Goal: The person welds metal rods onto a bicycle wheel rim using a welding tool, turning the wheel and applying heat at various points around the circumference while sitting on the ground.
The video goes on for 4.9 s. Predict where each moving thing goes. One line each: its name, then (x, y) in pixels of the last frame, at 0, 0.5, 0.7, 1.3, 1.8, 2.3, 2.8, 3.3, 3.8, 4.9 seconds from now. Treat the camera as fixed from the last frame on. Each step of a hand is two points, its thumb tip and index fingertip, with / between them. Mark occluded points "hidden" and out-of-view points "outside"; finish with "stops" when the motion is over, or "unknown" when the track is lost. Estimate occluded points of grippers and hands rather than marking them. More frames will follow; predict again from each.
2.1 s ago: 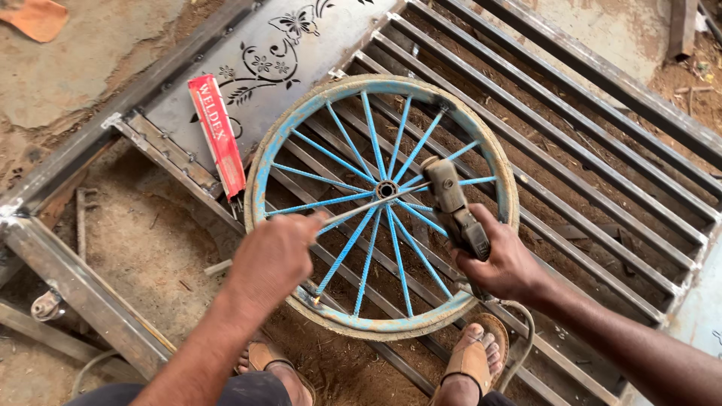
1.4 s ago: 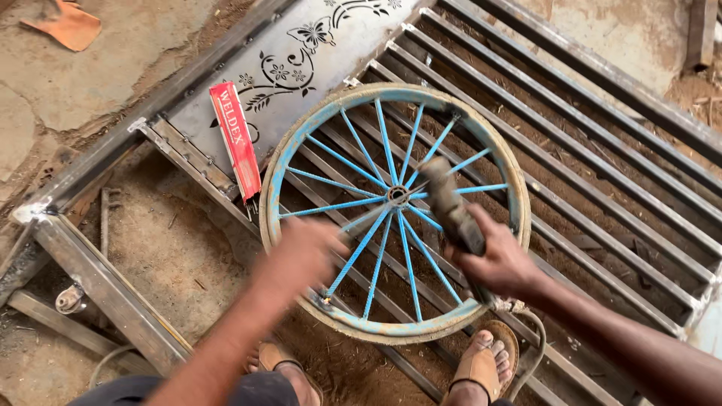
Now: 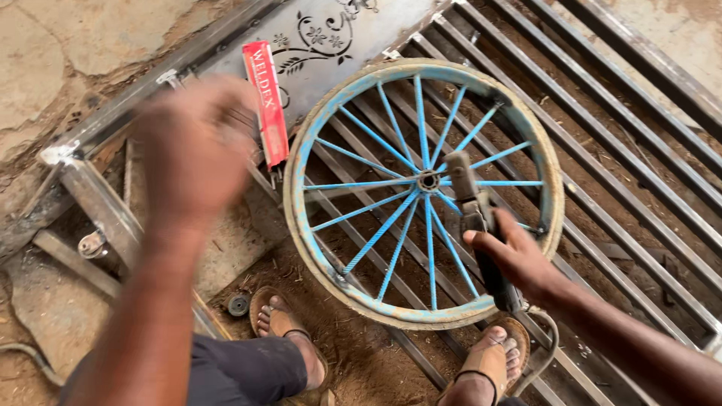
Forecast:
welding electrode holder: (474, 220) (412, 196) (403, 203) (387, 202) (393, 197) (405, 199) (410, 196) (403, 194) stops
thin welding electrode rod: (404, 180) (373, 112) (377, 126) (367, 136) (372, 139) (386, 142) (388, 134) (382, 126) stops
left hand: (221, 109)/(253, 98) (135, 35)/(153, 62) (175, 45)/(198, 63) (260, 99)/(253, 105) (290, 189)/(296, 190) (371, 264)/(362, 226) (384, 264)/(367, 219) (378, 272)/(361, 239) (386, 278)/(361, 227) (387, 278)/(360, 232)
right hand: (467, 238)/(474, 229) (380, 224)/(415, 199) (371, 223)/(401, 209) (363, 225)/(388, 209) (364, 222)/(393, 209) (373, 212)/(394, 205) (376, 209)/(400, 204) (369, 214)/(397, 208) (369, 214)/(396, 204) (368, 213)/(392, 203)

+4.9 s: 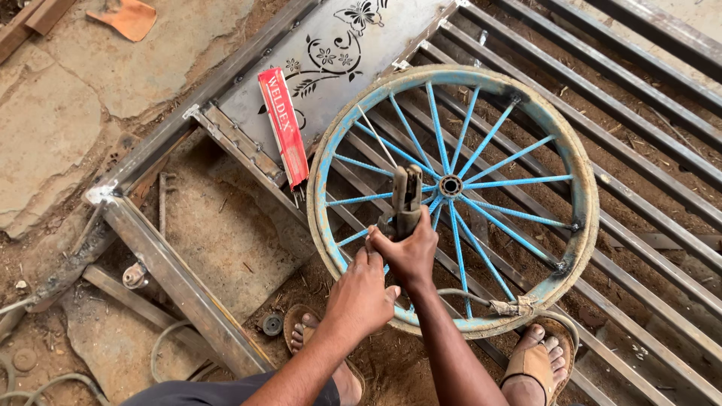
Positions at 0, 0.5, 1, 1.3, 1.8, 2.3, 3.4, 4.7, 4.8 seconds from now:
left hand: (397, 292)/(368, 246) (395, 290)/(371, 252) (394, 288)/(367, 251) (394, 287)/(368, 253) (398, 282)/(369, 231) (398, 288)/(372, 253) (395, 287)/(370, 254) stops

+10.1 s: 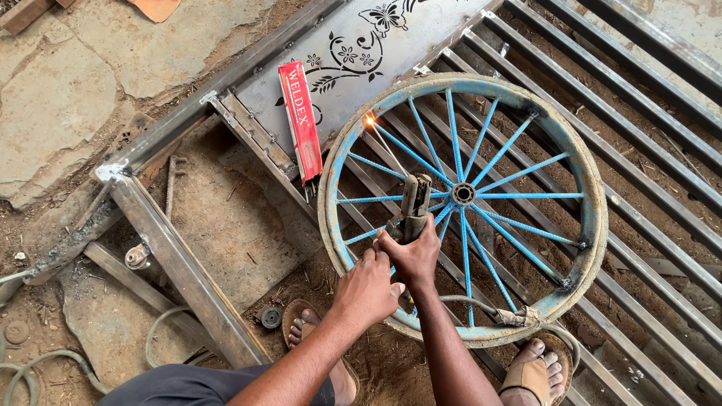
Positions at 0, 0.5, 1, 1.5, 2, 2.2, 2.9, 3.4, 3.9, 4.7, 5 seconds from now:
welding electrode holder: (414, 212) (440, 218) (384, 208) (438, 209) (425, 208) stops
thin welding electrode rod: (389, 150) (418, 154) (369, 146) (411, 146) (402, 151) stops
left hand: (399, 291)/(375, 254) (411, 288)/(392, 240) (401, 291)/(375, 257) (414, 288)/(389, 231) (409, 288)/(379, 234) stops
right hand: (381, 233)/(407, 223) (411, 225)/(426, 219) (371, 238)/(395, 213) (406, 222)/(426, 215) (392, 223)/(414, 216) (393, 224)/(414, 218) (394, 225)/(416, 214) (392, 223)/(411, 214) stops

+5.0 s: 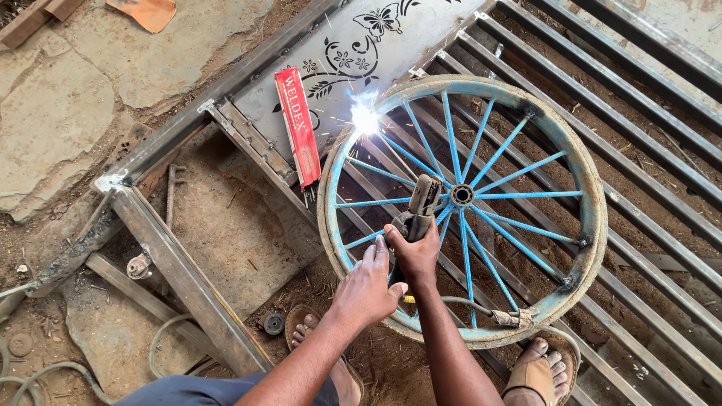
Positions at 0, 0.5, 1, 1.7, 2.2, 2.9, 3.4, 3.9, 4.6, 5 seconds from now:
welding electrode holder: (420, 212) (419, 214) (417, 214) (418, 216) (417, 216) (423, 223) (431, 218) (437, 218) (424, 215) (413, 211)
thin welding electrode rod: (396, 155) (392, 153) (391, 152) (393, 154) (391, 154) (406, 149) (416, 148) (423, 143) (402, 148) (388, 151)
right hand: (387, 227)/(407, 219) (387, 229)/(407, 219) (385, 231)/(406, 223) (387, 233)/(407, 220) (385, 232)/(405, 222) (390, 236)/(416, 223) (396, 228)/(419, 219) (401, 225)/(422, 220) (390, 229)/(412, 223) (381, 229)/(403, 217)

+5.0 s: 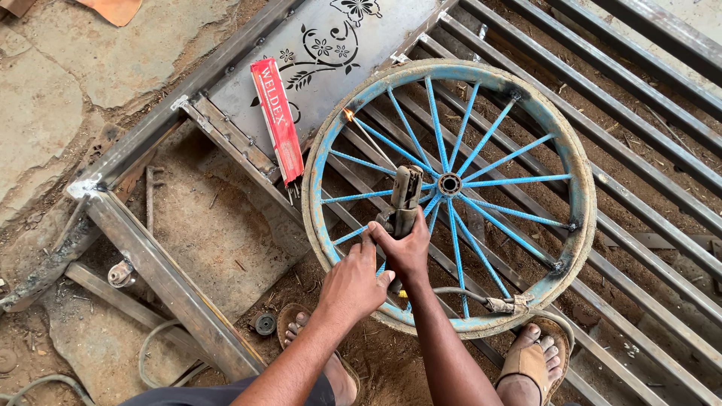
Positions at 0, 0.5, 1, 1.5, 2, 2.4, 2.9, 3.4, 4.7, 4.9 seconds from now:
welding electrode holder: (404, 205) (404, 205) (404, 206) (404, 206) (407, 211) (418, 212) (443, 206) (438, 225) (400, 246) (392, 251)
thin welding electrode rod: (376, 144) (378, 145) (379, 147) (379, 147) (383, 142) (394, 146) (405, 133) (371, 177) (345, 196) (339, 209)
left hand: (390, 278)/(360, 229) (391, 278)/(359, 230) (392, 280)/(361, 232) (393, 281)/(361, 230) (395, 284)/(364, 232) (399, 277)/(371, 231) (426, 297)/(390, 233) (447, 340)/(406, 267) (421, 352)/(383, 344) (420, 355)/(379, 351)
right hand: (371, 225)/(394, 211) (371, 224)/(395, 213) (372, 224)/(395, 212) (372, 225)/(394, 212) (374, 228)/(400, 212) (384, 227)/(406, 218) (406, 224)/(428, 212) (414, 260)/(424, 227) (372, 279)/(391, 259) (369, 288)/(386, 263)

